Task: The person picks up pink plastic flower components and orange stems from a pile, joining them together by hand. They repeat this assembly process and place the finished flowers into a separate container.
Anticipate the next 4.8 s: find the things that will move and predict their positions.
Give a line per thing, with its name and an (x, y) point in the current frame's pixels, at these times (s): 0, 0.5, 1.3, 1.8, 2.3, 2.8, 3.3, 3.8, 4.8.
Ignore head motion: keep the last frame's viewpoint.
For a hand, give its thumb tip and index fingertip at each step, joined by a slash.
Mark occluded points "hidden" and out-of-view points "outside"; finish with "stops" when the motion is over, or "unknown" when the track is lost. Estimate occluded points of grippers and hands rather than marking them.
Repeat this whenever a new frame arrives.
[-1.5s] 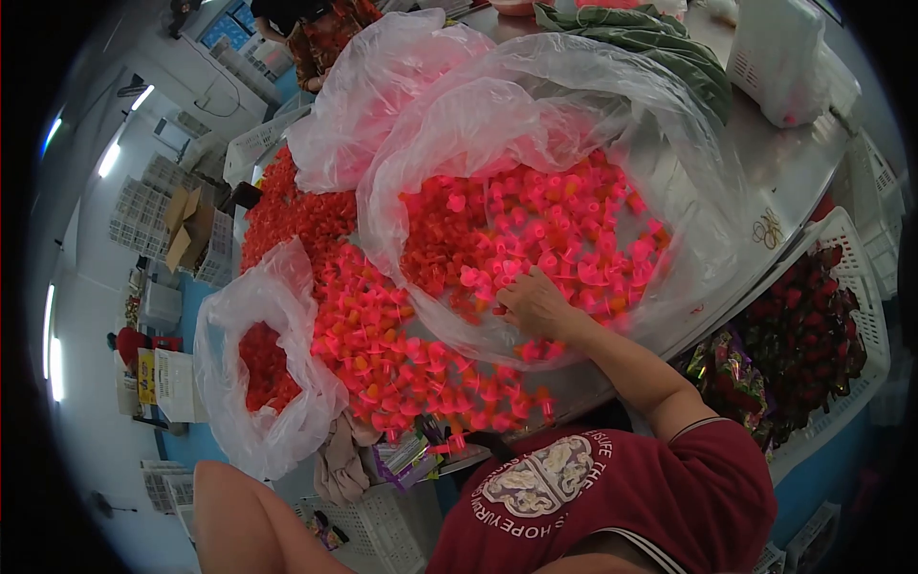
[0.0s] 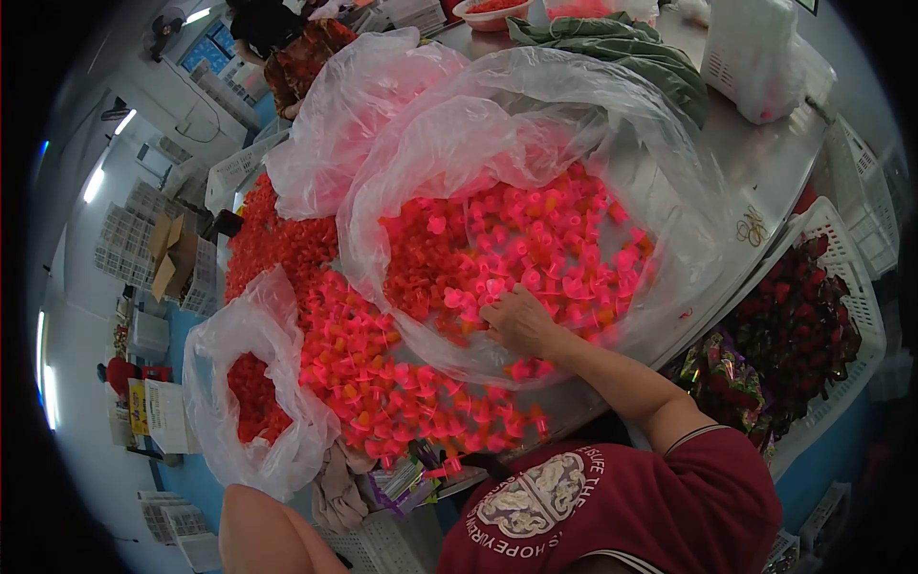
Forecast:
pink plastic flower piece: hidden hidden (381, 395) (446, 343) (452, 336) (452, 328) (622, 331) (767, 324) hidden
right hand: (489, 333)/(493, 321) (487, 332)/(492, 320) (481, 327)/(484, 313) (474, 333)/(465, 321) (479, 315)/(478, 320) (480, 308)/(482, 315) (478, 335)/(466, 320) (775, 328)/(776, 319) (852, 357)/(856, 346)

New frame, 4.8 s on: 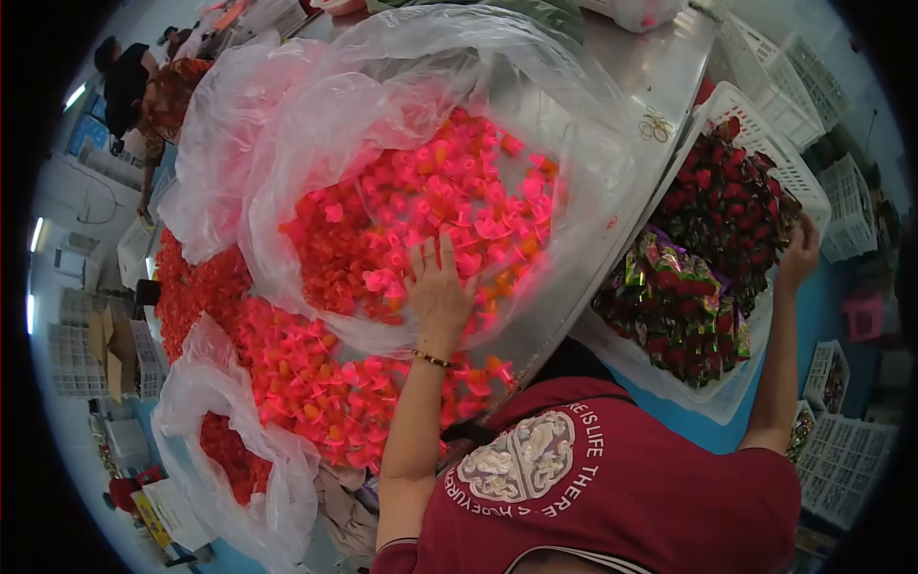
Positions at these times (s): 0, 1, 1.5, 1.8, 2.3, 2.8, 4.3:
pink flower piece with orange tip: hidden hidden hidden hidden (417, 290) (412, 289) (397, 307)
left hand: (475, 279)/(441, 232) (450, 289)/(424, 262) (466, 308)/(456, 294) (458, 299)/(450, 295) (415, 305)/(424, 297) (400, 303)/(416, 292) (407, 309)/(403, 299)
right hand: (799, 220)/(799, 210) (411, 245)/(406, 229) (363, 282)/(352, 274) (369, 270)/(357, 265) (414, 270)/(401, 267) (422, 285)/(410, 280) (423, 275)/(420, 277)

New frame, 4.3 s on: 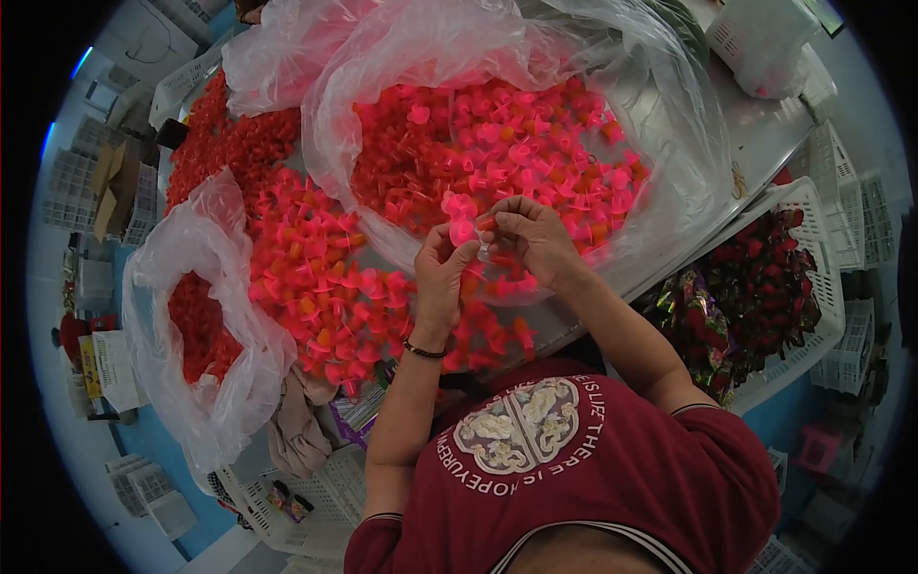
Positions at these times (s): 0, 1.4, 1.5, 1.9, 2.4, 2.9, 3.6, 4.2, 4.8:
pink flower piece with orange tip: (462, 231) (460, 246) (427, 254) hidden hidden hidden hidden hidden hidden
left hand: (474, 236)/(470, 225) (467, 262)/(456, 239) (435, 267)/(419, 244) (298, 306)/(278, 290) (411, 256)/(407, 223) (436, 252)/(446, 240) (458, 263)/(440, 239) (474, 269)/(455, 241) (314, 293)/(281, 277)
right hand: (501, 210)/(496, 211) (469, 238)/(475, 246) (469, 241)/(476, 243) (503, 254)/(506, 247) (454, 259)/(446, 251) (465, 246)/(456, 232) (478, 252)/(466, 231) (472, 251)/(489, 248) (491, 246)/(494, 243)

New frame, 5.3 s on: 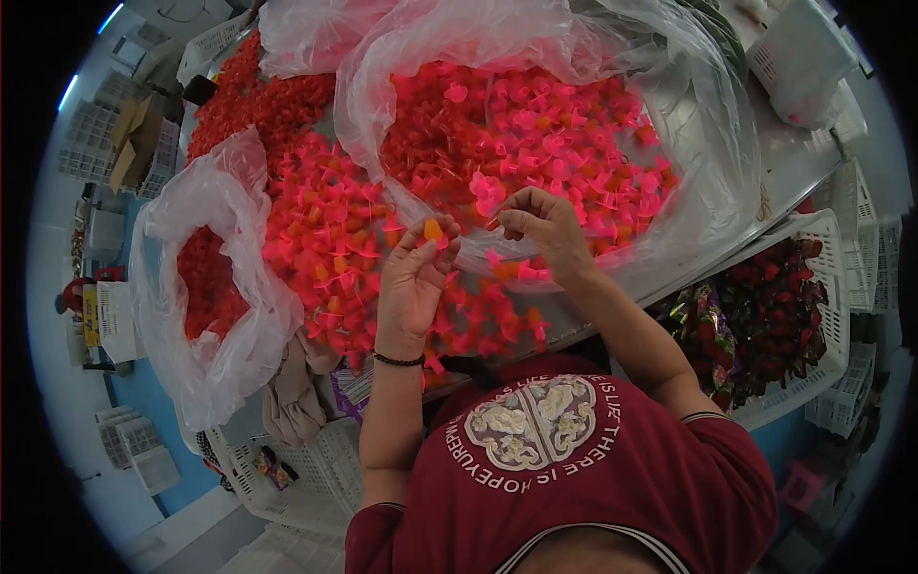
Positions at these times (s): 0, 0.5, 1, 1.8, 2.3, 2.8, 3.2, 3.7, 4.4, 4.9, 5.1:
pink flower piece with orange tip: (433, 232) (445, 230) (447, 234) (452, 244) (313, 226) hidden hidden hidden hidden hidden hidden
pink flower piece with orange tip: hidden hidden hidden hidden hidden hidden hidden (431, 232) (469, 209) (460, 218) (462, 221)
small red plastic stem: (493, 222) (470, 231) (478, 231) (474, 246) hidden hidden hidden hidden hidden hidden hidden
left hand: (425, 235)/(436, 218) (426, 233)/(440, 218) (436, 238)/(437, 224) (452, 249)/(449, 233) (330, 228)/(312, 213) (344, 218)/(316, 197) (507, 267)/(498, 242) (420, 230)/(421, 218) (457, 216)/(450, 199) (440, 216)/(455, 213) (438, 218)/(460, 218)
right hand: (501, 214)/(502, 215) (480, 232)/(481, 229) (490, 228)/(492, 238) (481, 248)/(487, 264) (535, 221)/(538, 217) (513, 274)/(515, 255) (524, 250)/(520, 231) (492, 236)/(485, 214) (488, 210)/(469, 189) (498, 203)/(476, 194) (502, 191)/(488, 186)

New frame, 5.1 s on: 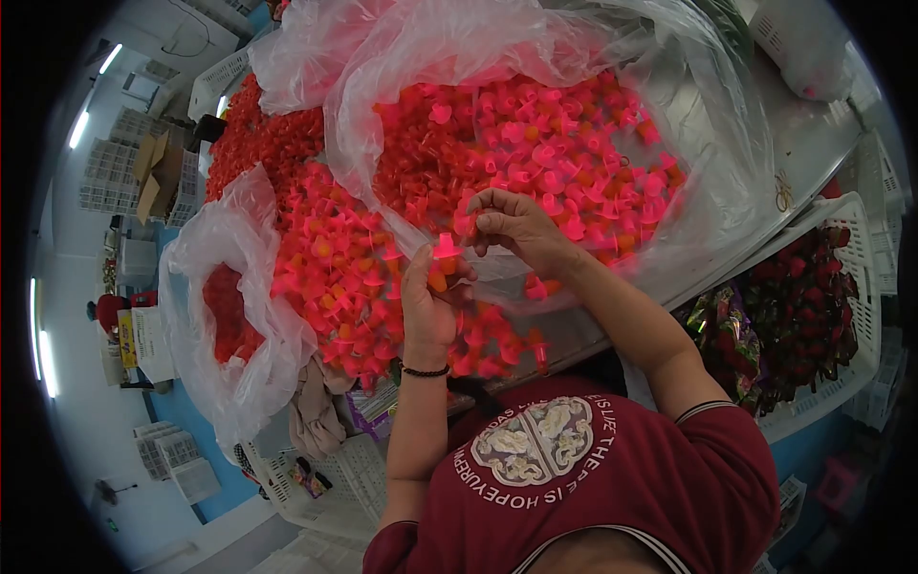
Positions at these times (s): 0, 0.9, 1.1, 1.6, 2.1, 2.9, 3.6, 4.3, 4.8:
pink flower piece with orange tip: (446, 250) (464, 262) (465, 265) (464, 265) hidden hidden hidden hidden hidden
left hand: (421, 250)/(445, 246) (445, 260)/(460, 267) (449, 263)/(461, 268) (450, 262)/(457, 265) (371, 328)/(360, 309) (472, 232)/(467, 224) (474, 260)/(463, 230) (457, 260)/(444, 225) (471, 264)/(455, 228)
right hand: (479, 218)/(467, 213) (471, 227)/(471, 244) (467, 232)/(476, 248) (464, 238)/(471, 246) (484, 225)/(488, 221) (476, 236)/(473, 227) (489, 204)/(482, 204) (474, 219)/(489, 234) (477, 222)/(490, 230)

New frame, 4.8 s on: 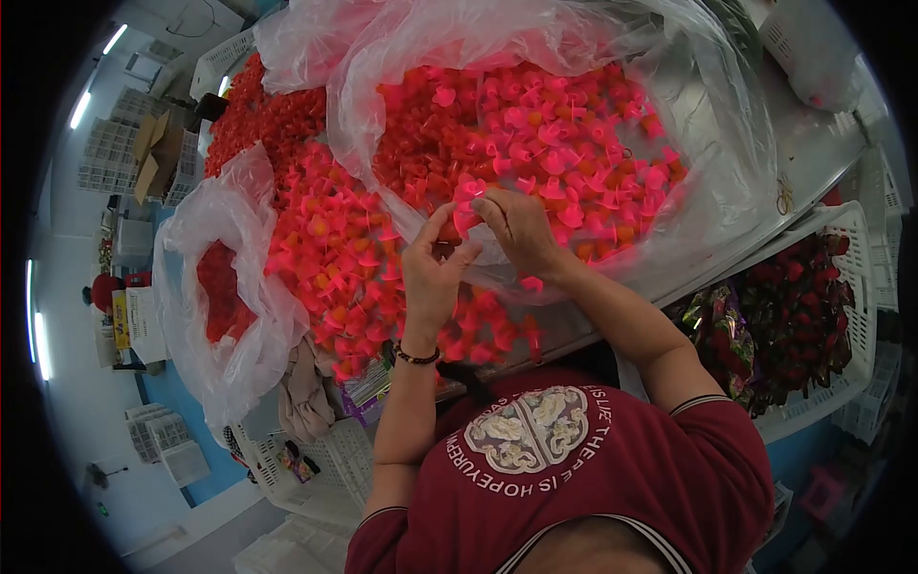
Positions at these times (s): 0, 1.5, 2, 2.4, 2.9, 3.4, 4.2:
pink flower piece with orange tip: hidden hidden hidden hidden (497, 239) (456, 227) (439, 212)
left hand: (468, 247)/(454, 210) (565, 247)/(568, 213) (555, 238)/(558, 226) (549, 220)/(548, 207) (498, 214)/(497, 201) (443, 214)/(454, 195) (442, 223)/(431, 188)
right hand: (477, 204)/(489, 213) (523, 159)/(528, 157) (441, 163)/(445, 156) (439, 181)/(435, 173) (502, 158)/(503, 138) (488, 180)/(471, 165) (476, 200)/(461, 181)

